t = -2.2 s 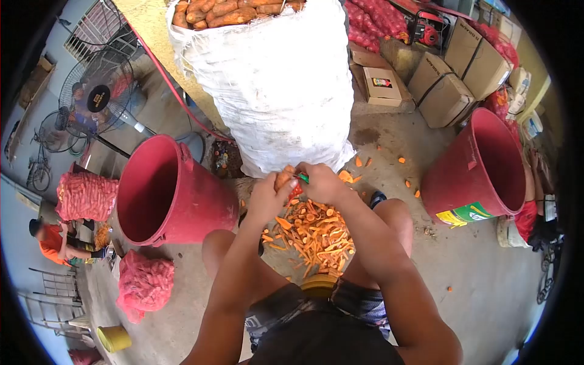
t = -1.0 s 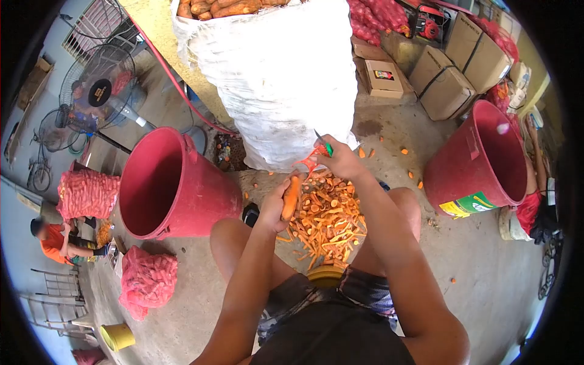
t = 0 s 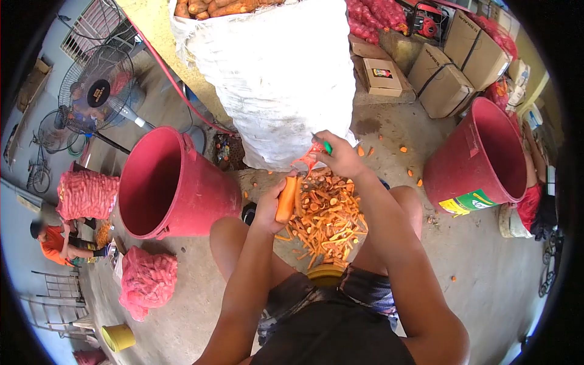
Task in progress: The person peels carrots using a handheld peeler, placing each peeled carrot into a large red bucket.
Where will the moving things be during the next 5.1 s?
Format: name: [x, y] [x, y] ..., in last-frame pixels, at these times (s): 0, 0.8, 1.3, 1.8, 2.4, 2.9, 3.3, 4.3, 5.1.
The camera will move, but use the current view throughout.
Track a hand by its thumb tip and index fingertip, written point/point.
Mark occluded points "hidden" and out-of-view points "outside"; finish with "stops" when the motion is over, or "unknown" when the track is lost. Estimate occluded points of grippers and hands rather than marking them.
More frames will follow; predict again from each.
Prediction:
red peeler: [308, 159] [298, 203] [304, 188] [308, 170] [316, 156] [311, 168] [297, 200] hidden hidden
green-handled knife: [325, 145] [312, 185] [319, 172] [328, 156] [336, 145] [329, 151] [311, 180] [292, 190] [290, 199]
carrot: [287, 199] [287, 202] [290, 203] [288, 204] [286, 204] [291, 207] [287, 202] [271, 190] [274, 188]
left hand: [280, 180]/[290, 176] [282, 181]/[294, 180] [284, 179]/[300, 182] [281, 179]/[299, 184] [280, 181]/[296, 185] [288, 185]/[301, 190] [282, 178]/[297, 184] [254, 171]/[265, 163] [239, 171]/[269, 160]
right hand: [312, 159]/[313, 144] [302, 195]/[297, 178] [307, 189]/[302, 172] [314, 170]/[313, 151] [321, 158]/[325, 141] [315, 167]/[316, 149] [303, 196]/[299, 174] [286, 201]/[297, 195] [277, 218]/[300, 203]

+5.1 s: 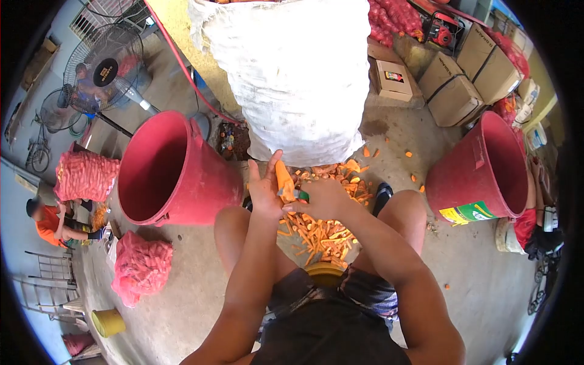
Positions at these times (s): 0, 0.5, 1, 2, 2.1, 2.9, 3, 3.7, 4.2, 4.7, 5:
red peeler: hidden hidden [315, 207] [346, 132] [345, 132] [341, 132] [336, 142] [299, 181] [319, 194] [322, 170] [321, 175]
green-handled knife: [300, 194] [301, 196] [306, 181] [379, 135] [375, 132] [360, 126] [354, 134] [311, 170] [327, 176] [341, 155] [341, 158]
carrot: hidden hidden hidden outside outside outside outside [289, 162] [283, 167] [308, 184] [313, 194]
left hand: [249, 162]/[281, 153] [252, 161]/[281, 153] [282, 168]/[291, 168] [287, 50]/[287, 45] [235, 2]/outside outside outside [297, 166]/[285, 156] [289, 172]/[282, 154] [305, 199]/[299, 169] [309, 203]/[305, 175]
right hand: [286, 213]/[309, 199] [289, 214]/[311, 193] [293, 193]/[318, 188] [360, 135]/[359, 127] [362, 135]/[360, 127] [356, 130]/[355, 121] [349, 137]/[348, 128] [308, 174]/[308, 166] [324, 189]/[321, 181] [321, 176]/[325, 158] [321, 179]/[321, 162]

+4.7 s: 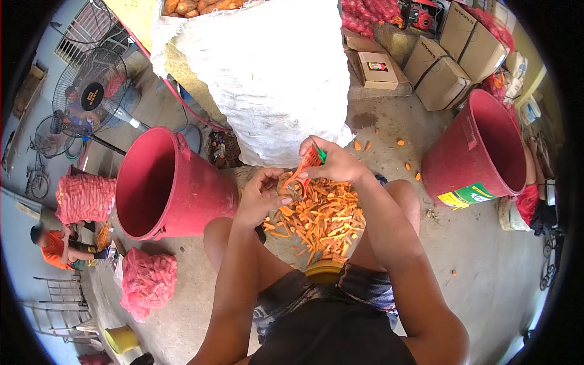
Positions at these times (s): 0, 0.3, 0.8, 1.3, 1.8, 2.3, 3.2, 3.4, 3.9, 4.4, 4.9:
red peeler: [302, 170] [300, 175] [298, 163] [299, 156] [304, 154] [307, 153] [307, 156] [303, 155] [304, 154] [307, 151] [308, 148]
green-handled knife: [319, 152] [319, 155] [317, 150] [320, 146] [323, 143] [328, 140] [327, 145] [325, 144] [326, 142] [329, 139] [333, 138]
carrot: [288, 185] [293, 195] [282, 182] [276, 175] [277, 181] [281, 182] [284, 184] [279, 181] [279, 181] [277, 176] [279, 175]
left hand: [289, 200]/[280, 171] [291, 204]/[286, 177] [276, 193]/[276, 171] [269, 185]/[275, 163] [279, 194]/[275, 171] [278, 194]/[276, 170] [285, 198]/[283, 171] [279, 193]/[277, 167] [278, 195]/[279, 169] [266, 188]/[276, 161] [265, 183]/[278, 161]
right hand: [302, 175]/[304, 157] [301, 179]/[299, 162] [295, 168]/[296, 151] [297, 161]/[299, 145] [301, 161]/[303, 146] [307, 156]/[310, 142] [307, 162]/[308, 147] [302, 161]/[305, 145] [304, 159]/[307, 143] [307, 156]/[310, 140] [310, 150]/[315, 137]

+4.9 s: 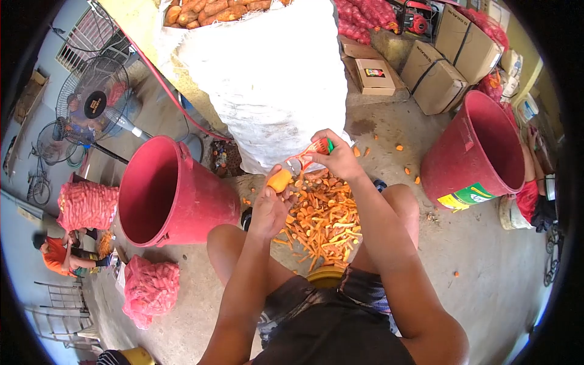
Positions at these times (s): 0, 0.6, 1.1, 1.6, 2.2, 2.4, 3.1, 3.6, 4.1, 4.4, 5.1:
red peeler: [307, 155] [302, 155] [294, 199] [320, 181] [316, 165] [315, 155] [294, 165] [304, 194] [298, 173] [292, 175] [310, 156]
green-handled knife: [330, 145] [325, 145] [294, 186] [323, 166] [320, 155] [319, 146] [308, 151] [302, 175] [314, 160] [308, 164] [323, 143]
carrot: [279, 181] [273, 179] [276, 188] [149, 172] hidden hidden hidden hidden hidden hidden hidden
carrot: [172, 15] [172, 15] [172, 15] [172, 15] [174, 8] [176, 9] [226, 125] [282, 183] [271, 181] [275, 183] [283, 193]
left hand: [266, 189]/[278, 168] [253, 181]/[274, 169] [291, 190]/[284, 187] [142, 177]/[158, 156] [186, 12]/[184, 7] [175, 19]/[173, 15] [242, 127]/[238, 120] [292, 192]/[281, 181] [267, 174]/[264, 161] [268, 176]/[272, 164] [274, 184]/[285, 175]
right hand: [309, 157]/[313, 144] [308, 154]/[313, 141] [300, 189]/[295, 178] [331, 171]/[325, 165] [327, 157]/[321, 152] [325, 150]/[319, 144] [307, 157]/[301, 149] [310, 181]/[307, 173] [299, 180]/[304, 162] [294, 183]/[296, 162] [310, 159]/[317, 142]

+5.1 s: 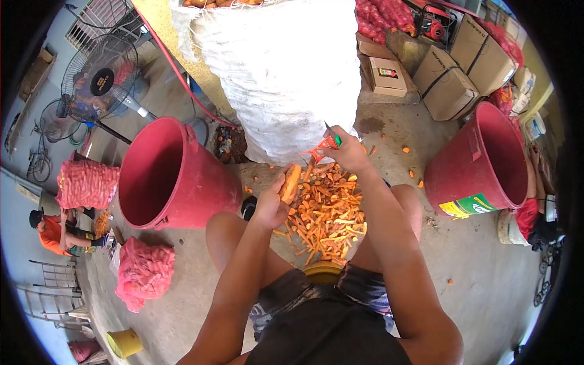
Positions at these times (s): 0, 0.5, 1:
red peeler: [320, 149] [305, 168] [298, 180]
green-handled knife: [335, 137] [320, 153] [311, 164]
right hand: [321, 152]/[329, 135] [307, 172]/[310, 152] [300, 184]/[300, 161]

